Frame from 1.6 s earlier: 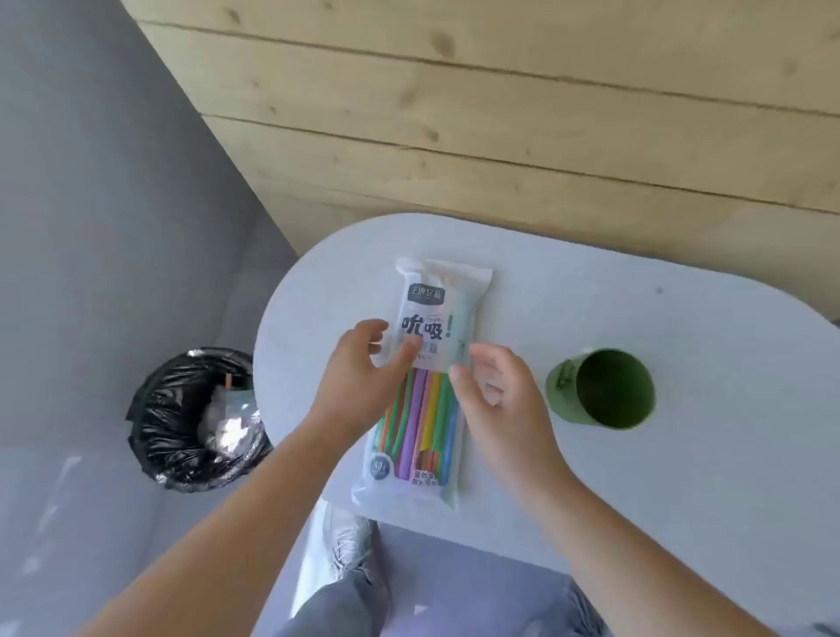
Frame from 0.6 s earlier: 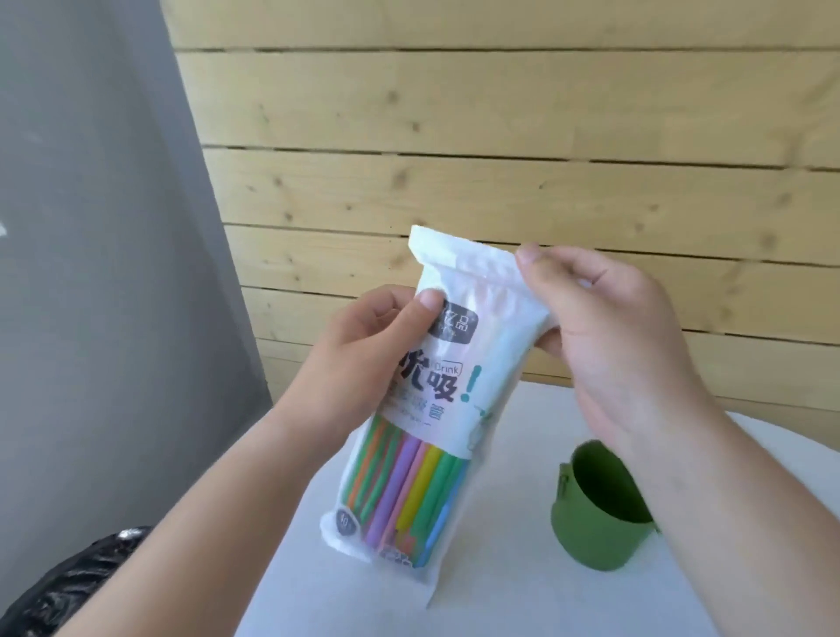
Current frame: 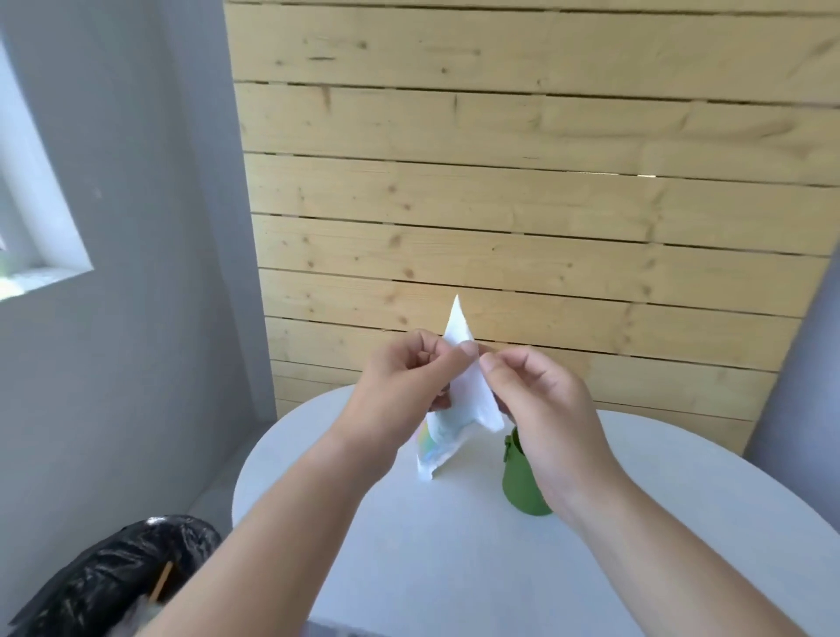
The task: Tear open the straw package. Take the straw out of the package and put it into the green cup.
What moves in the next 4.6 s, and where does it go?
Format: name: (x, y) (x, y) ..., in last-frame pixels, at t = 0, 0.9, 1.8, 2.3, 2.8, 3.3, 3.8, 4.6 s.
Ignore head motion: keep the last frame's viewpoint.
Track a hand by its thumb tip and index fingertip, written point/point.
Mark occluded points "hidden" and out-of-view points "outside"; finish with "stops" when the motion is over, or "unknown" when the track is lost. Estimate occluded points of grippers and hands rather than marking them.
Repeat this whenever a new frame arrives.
plastic straw package: (457, 397) (467, 429) (477, 424) (486, 422) (491, 375) (441, 378) (408, 330) (407, 343)
left hand: (477, 347)/(454, 367) (484, 392)/(479, 417) (458, 391)/(459, 416) (467, 387)/(459, 408) (457, 377)/(482, 460) (420, 330)/(466, 344) (461, 325)/(451, 321) (484, 350)/(469, 343)
right hand: (485, 359)/(476, 377) (493, 389)/(486, 402) (512, 382)/(520, 392) (523, 384)/(532, 400) (557, 358)/(563, 373) (545, 380)/(539, 387) (552, 392)/(506, 393) (541, 411)/(515, 412)

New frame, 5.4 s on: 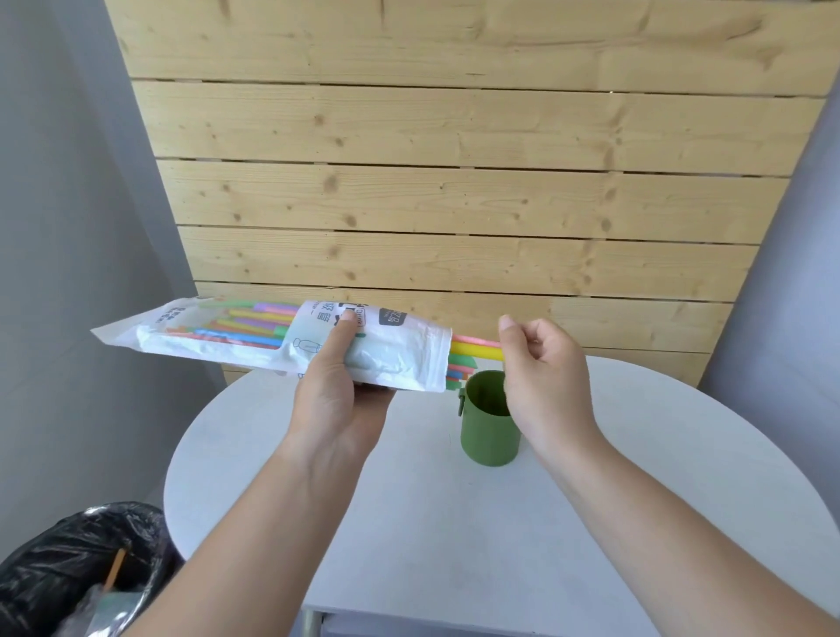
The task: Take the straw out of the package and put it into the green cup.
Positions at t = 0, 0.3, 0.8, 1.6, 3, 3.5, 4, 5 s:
plastic straw package: (289, 341) (292, 342) (277, 348) (254, 361) (283, 365) (284, 361) (301, 354) (281, 356)
bunch of yellow and pink straws: (478, 348) (471, 356) (480, 344) (575, 331) (516, 339) (522, 352) (537, 353) (537, 353)
bunch of green and pink straws: hidden hidden hidden hidden hidden hidden (465, 364) (477, 347)
left hand: (367, 312)/(366, 308) (370, 316)/(371, 313) (351, 319)/(353, 318) (330, 329)/(329, 328) (356, 341)/(359, 337) (355, 335)/(358, 330) (371, 328)/(376, 322) (352, 326)/(353, 322)
right hand: (506, 312)/(510, 356) (478, 326)/(484, 360) (523, 307)/(532, 337) (639, 294)/(646, 307) (508, 287)/(535, 301) (561, 274)/(583, 276) (466, 341)/(463, 362) (501, 328)/(505, 344)

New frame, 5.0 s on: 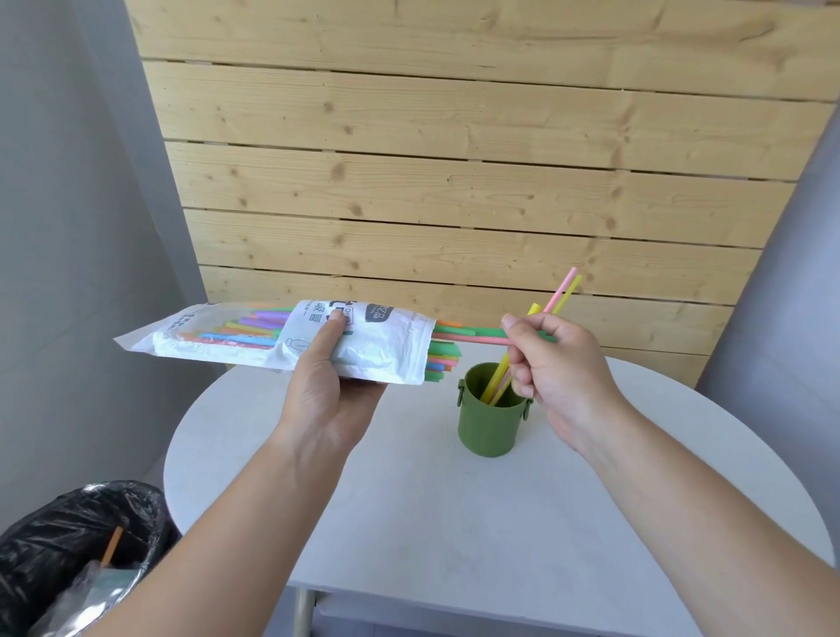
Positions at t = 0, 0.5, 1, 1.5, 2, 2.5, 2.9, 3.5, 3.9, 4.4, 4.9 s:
plastic straw package: (285, 339) (271, 338) (263, 341) (277, 343) (297, 347) (297, 349) (288, 349) (297, 335) (288, 325) stops
bunch of green and pink straws: (479, 336) (508, 332) (569, 349) (599, 360) (609, 352) (540, 334) (511, 330) (525, 309) stops
left hand: (356, 312)/(356, 308) (346, 309)/(343, 303) (339, 314)/(336, 307) (352, 317)/(350, 309) (373, 324)/(368, 316) (370, 329)/(369, 321) (357, 329)/(360, 321) (373, 319)/(377, 311) (368, 312)/(371, 303) (361, 310)/(363, 301) (362, 311)/(364, 301)
right hand: (503, 320)/(507, 335) (569, 316)/(567, 325) (649, 323)/(654, 335) (680, 319)/(686, 335) (680, 309)/(688, 320) (549, 264)/(557, 278) (524, 269)/(529, 274) (475, 325)/(467, 369) (465, 338)/(463, 358) (475, 332)/(478, 350) (472, 341)/(472, 352)

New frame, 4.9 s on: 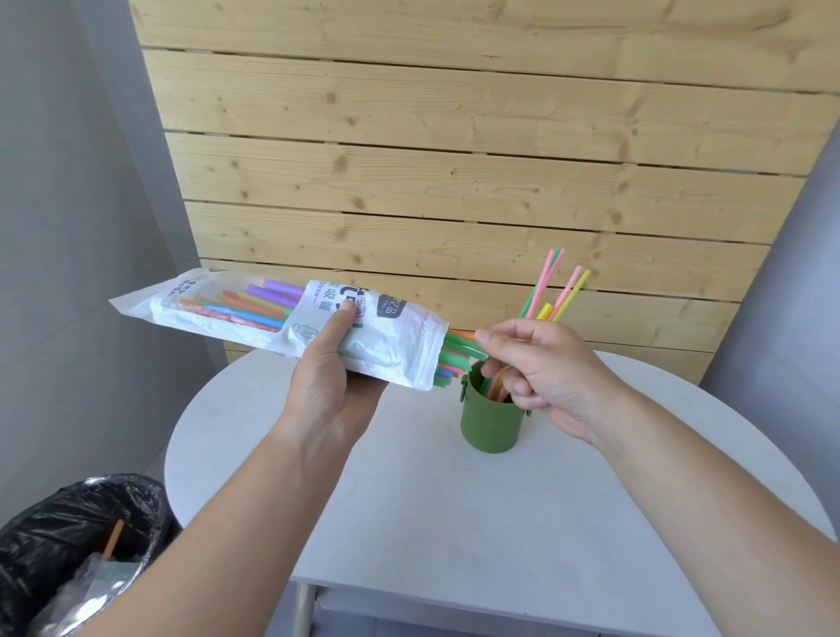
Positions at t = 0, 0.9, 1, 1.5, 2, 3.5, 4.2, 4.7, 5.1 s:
plastic straw package: (290, 322) (297, 322) (291, 324) (283, 327) (281, 328) (269, 344) (293, 341) (304, 343) (296, 343)
bunch of green and orange straws: (469, 344) (480, 359) (479, 352) (488, 339) (483, 338) (533, 316) (627, 338) (554, 327) (528, 324)
pair of thick purple and pink straws: hidden hidden hidden hidden hidden (435, 332) (463, 353) (470, 369) (463, 367)
left hand: (366, 305)/(367, 294) (372, 308)/(374, 299) (368, 307)/(369, 298) (360, 306)/(360, 298) (357, 307)/(357, 299) (344, 318)/(343, 311) (371, 323)/(370, 320) (379, 330)/(382, 320) (372, 329)/(373, 319)
right hand: (476, 336)/(477, 347) (471, 350)/(478, 346) (477, 350)/(487, 344) (505, 323)/(507, 323) (501, 329)/(510, 329) (589, 296)/(595, 293) (686, 292)/(690, 292) (549, 282)/(558, 282) (535, 281)/(562, 259)

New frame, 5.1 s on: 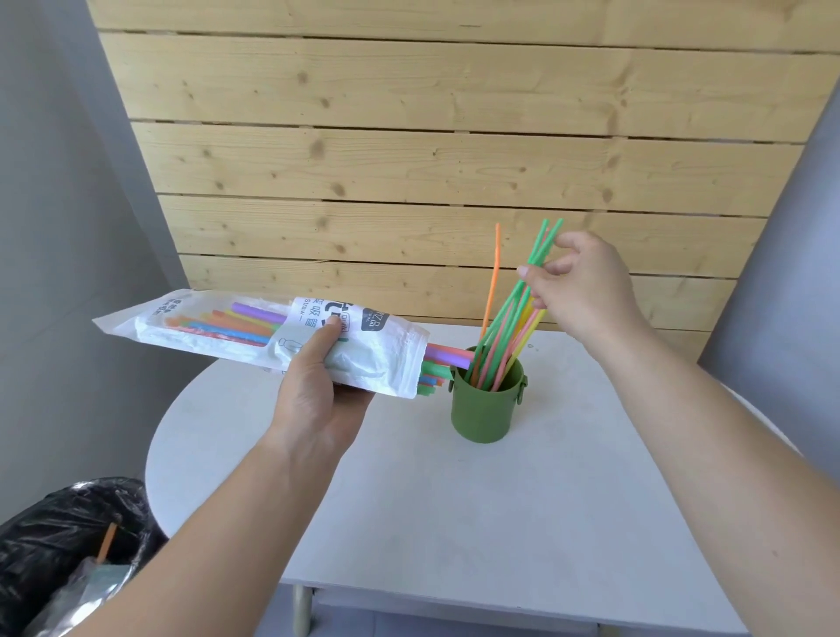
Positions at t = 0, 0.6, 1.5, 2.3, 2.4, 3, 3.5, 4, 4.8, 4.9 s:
plastic straw package: (272, 338) (271, 329) (242, 337) (279, 339) (276, 338) (267, 334) (259, 333) (253, 337) (277, 338) (276, 338)
pair of thick purple and pink straws: (449, 356) (454, 348) (506, 302) (510, 332) (501, 331) (501, 312) stops
thick green straw: hidden hidden hidden hidden hidden (433, 357) (431, 345) (455, 328) (515, 335) (504, 334)
left hand: (352, 320)/(353, 310) (355, 310)/(358, 301) (322, 310)/(320, 304) (357, 320)/(358, 311) (354, 320)/(356, 311) (345, 311)/(345, 303) (340, 309)/(339, 299) (335, 312)/(331, 303) (356, 320)/(355, 311) (354, 321)/(355, 311)
right hand: (521, 264)/(550, 239) (459, 323)/(462, 353) (579, 270)/(578, 280) (507, 272)/(522, 276) (494, 276)/(510, 265) (463, 299)/(481, 326) (449, 338)/(450, 347) (494, 311)/(495, 327) (518, 266)/(539, 281) (498, 274)/(520, 268)

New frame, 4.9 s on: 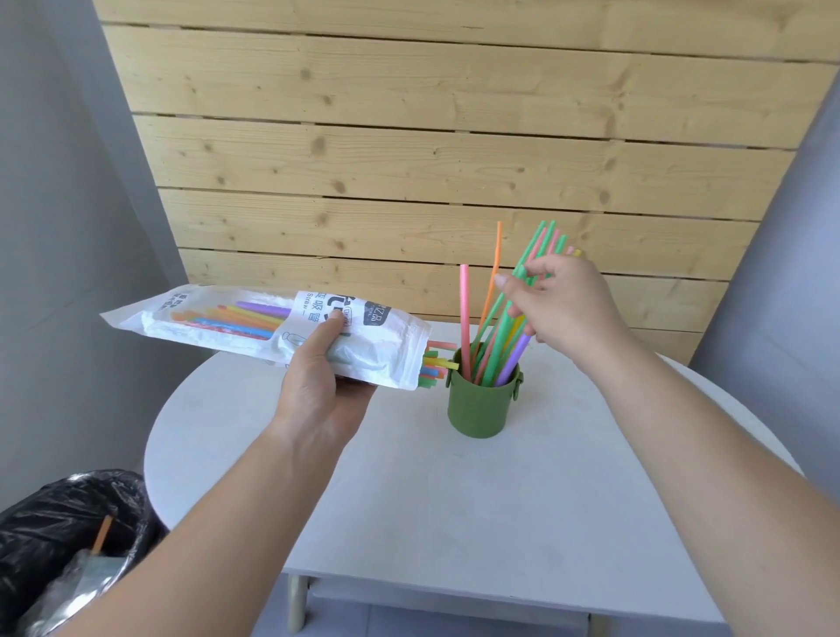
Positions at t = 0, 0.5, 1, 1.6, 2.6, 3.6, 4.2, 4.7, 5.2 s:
thick green straw: (501, 331) (469, 293) (469, 293) (469, 293) (469, 293) (469, 293) (469, 293) hidden hidden
bunch of green, purple and yellow straws: hidden hidden (440, 339) (440, 336) (496, 319) (578, 334) (509, 308) (491, 304) (474, 300)
right hand: (496, 272)/(518, 267) (444, 311)/(443, 350) (444, 316)/(446, 345) (444, 327)/(448, 338) (542, 301)/(544, 311) (620, 297)/(634, 308) (497, 237)/(542, 239) (485, 226)/(525, 192) (466, 279)/(475, 318)

